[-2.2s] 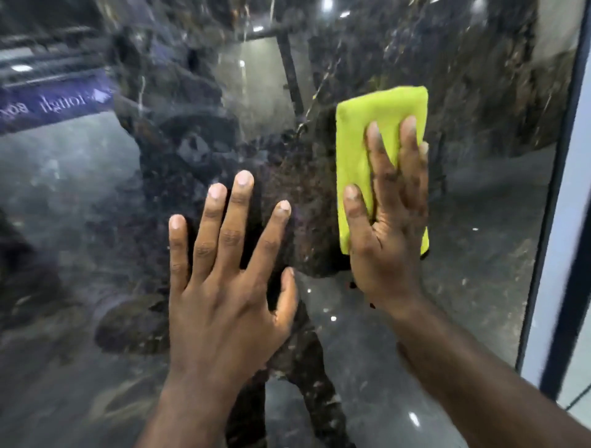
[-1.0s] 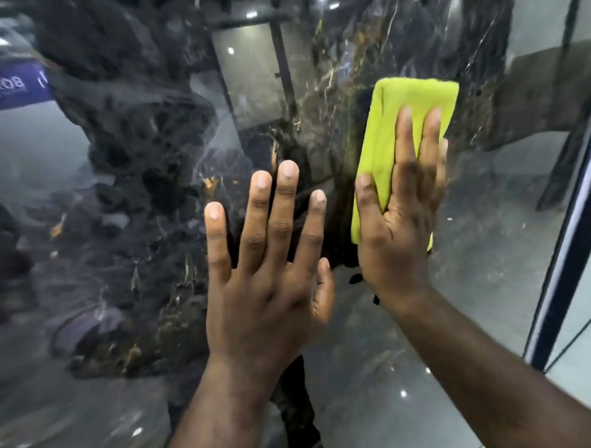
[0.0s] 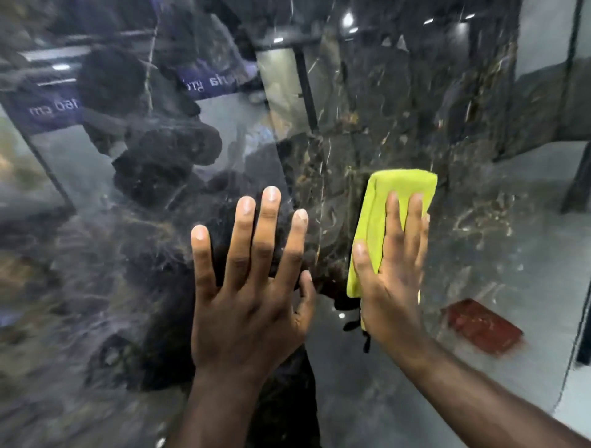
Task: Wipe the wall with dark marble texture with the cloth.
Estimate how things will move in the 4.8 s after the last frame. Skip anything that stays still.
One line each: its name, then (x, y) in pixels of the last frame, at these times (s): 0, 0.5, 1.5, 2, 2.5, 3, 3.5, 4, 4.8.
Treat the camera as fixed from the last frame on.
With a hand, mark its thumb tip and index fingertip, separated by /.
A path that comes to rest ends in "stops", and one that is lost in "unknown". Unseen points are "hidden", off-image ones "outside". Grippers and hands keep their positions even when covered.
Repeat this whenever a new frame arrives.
yellow-green cleaning cloth: (391, 236) (369, 228) (44, 316) outside outside outside outside outside (246, 333)
left hand: (292, 271)/(285, 213) (290, 276)/(284, 220) outside outside outside outside outside outside (108, 443)/(59, 364)
right hand: (361, 240)/(395, 190) (331, 231)/(360, 177) (8, 340)/(29, 255) outside outside outside outside outside (221, 328)/(260, 277)

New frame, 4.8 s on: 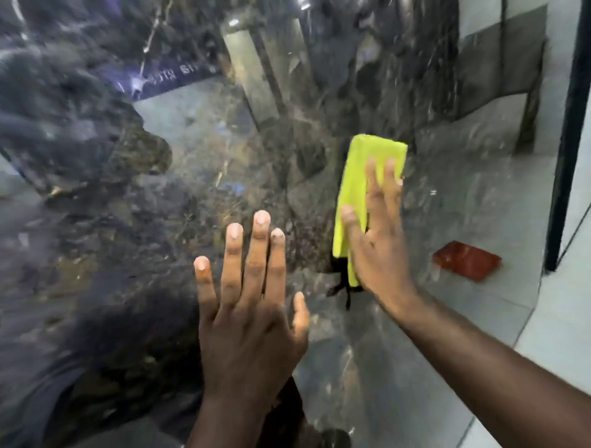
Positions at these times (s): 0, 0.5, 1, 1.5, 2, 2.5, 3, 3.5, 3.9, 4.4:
yellow-green cleaning cloth: (368, 205) (394, 184) (471, 149) (500, 118) (531, 77) (560, 62) (569, 38) (574, 79) (570, 123) (555, 165)
left hand: (291, 293)/(266, 227) (351, 227)/(334, 174) (420, 188)/(418, 136) (470, 134)/(473, 92) (502, 106)/(501, 71) (530, 81)/(531, 47) (549, 74)/(546, 45) (555, 77)/(561, 47) (557, 109)/(559, 86) (551, 118)/(557, 96)
right hand: (348, 206)/(372, 163) (385, 187)/(405, 145) (456, 148)/(480, 117) (493, 119)/(508, 87) (520, 80)/(536, 49) (552, 62)/(567, 41) (559, 44)/(575, 15) (568, 76)/(583, 63) (563, 116)/(577, 106) (553, 163)/(562, 156)

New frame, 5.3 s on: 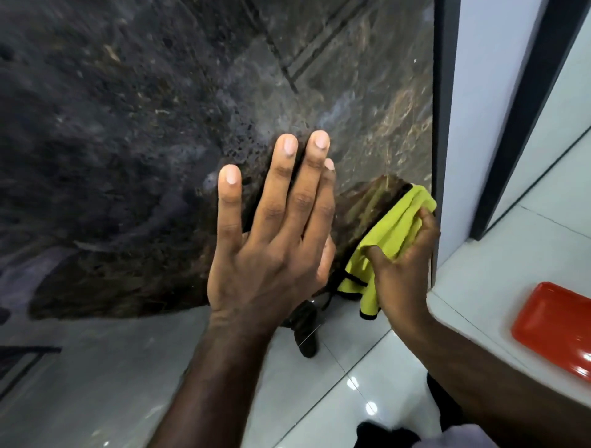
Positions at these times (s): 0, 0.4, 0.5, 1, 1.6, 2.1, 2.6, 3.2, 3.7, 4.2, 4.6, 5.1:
yellow-green cleaning cloth: (389, 245) (379, 234) (386, 244) (298, 197) (260, 269) (311, 276) (343, 305) (280, 317) outside (111, 404) (281, 354) (297, 347)
left hand: (311, 220)/(310, 159) (310, 218)/(312, 159) (309, 217)/(312, 164) (187, 266)/(155, 196) (50, 391)/outside (206, 356)/(191, 313) (213, 348)/(191, 312) (130, 401)/(100, 358) outside outside (116, 436)/(83, 409) (138, 412)/(104, 397)
right hand: (371, 248)/(415, 214) (352, 243)/(409, 199) (358, 236)/(415, 199) (264, 227)/(305, 148) (224, 241)/(280, 180) (298, 290)/(333, 257) (347, 291)/(377, 271) (252, 307)/(301, 265) outside (96, 409)/(108, 379) (275, 343)/(309, 321) (295, 341)/(327, 323)

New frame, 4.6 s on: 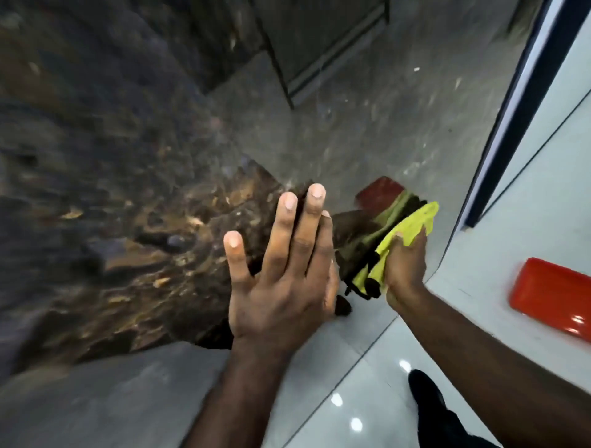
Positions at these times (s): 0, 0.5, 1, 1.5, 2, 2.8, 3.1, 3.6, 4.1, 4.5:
yellow-green cleaning cloth: (395, 246) (395, 252) (325, 235) (224, 295) (295, 294) (347, 315) (325, 299) (76, 446) (122, 438) (287, 365)
left hand: (318, 257)/(313, 212) (319, 251)/(317, 214) (192, 346)/(174, 300) outside (157, 404)/(133, 359) (250, 343)/(247, 310) (181, 396)/(157, 364) outside outside outside/(93, 438)
right hand: (395, 230)/(420, 214) (396, 244)/(421, 229) (296, 255)/(332, 207) (199, 308)/(227, 251) (277, 303)/(307, 266) (343, 313)/(366, 288) (314, 312)/(345, 274) outside/(46, 427) (120, 446)/(119, 420) (274, 367)/(307, 336)

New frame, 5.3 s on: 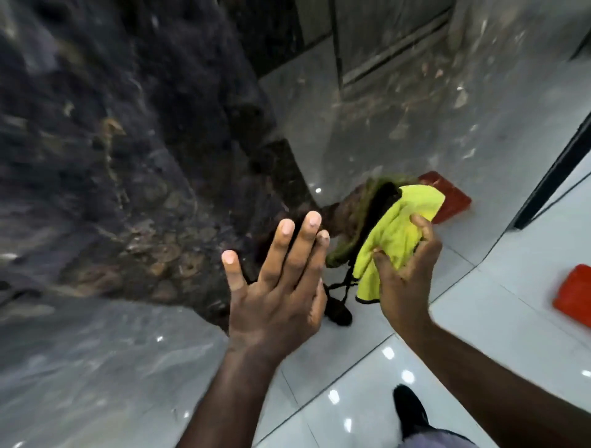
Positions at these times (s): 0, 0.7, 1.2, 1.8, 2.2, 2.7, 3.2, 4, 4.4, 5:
yellow-green cleaning cloth: (395, 238) (188, 263) (309, 309) (340, 316) (325, 304) (168, 365) (160, 378) (273, 371) (122, 408) outside
left hand: (307, 272)/(312, 230) (92, 388)/(42, 347) (185, 357)/(171, 311) (232, 327)/(231, 290) (209, 349)/(205, 316) outside outside/(2, 420) (140, 400)/(130, 368) outside outside
right hand: (384, 250)/(419, 219) (221, 302)/(212, 258) (305, 302)/(345, 277) (343, 319)/(364, 304) (319, 297)/(350, 277) (132, 372)/(176, 323) (153, 402)/(170, 373) (278, 365)/(298, 347) (112, 416)/(132, 390) outside

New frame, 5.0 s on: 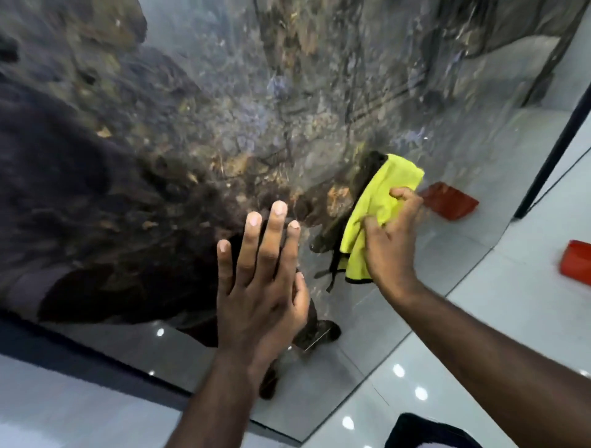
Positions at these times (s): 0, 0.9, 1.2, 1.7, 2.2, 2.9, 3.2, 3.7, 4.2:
yellow-green cleaning cloth: (379, 213) (392, 284) (390, 281) (362, 224) (295, 255) (347, 314) (341, 321) (299, 285) (182, 351)
left hand: (288, 266)/(285, 219) (351, 259)/(362, 226) (351, 255)/(364, 224) (247, 304)/(258, 267) (206, 344)/(208, 301) (250, 328)/(260, 293) (250, 328)/(260, 291) (170, 359)/(155, 316) (62, 407)/(68, 357)
right hand: (372, 216)/(392, 189) (399, 275)/(413, 269) (398, 272)/(410, 268) (357, 237)/(378, 210) (294, 287)/(305, 244) (345, 315)/(366, 300) (348, 318)/(364, 306) (282, 288)/(306, 261) (174, 381)/(185, 350)

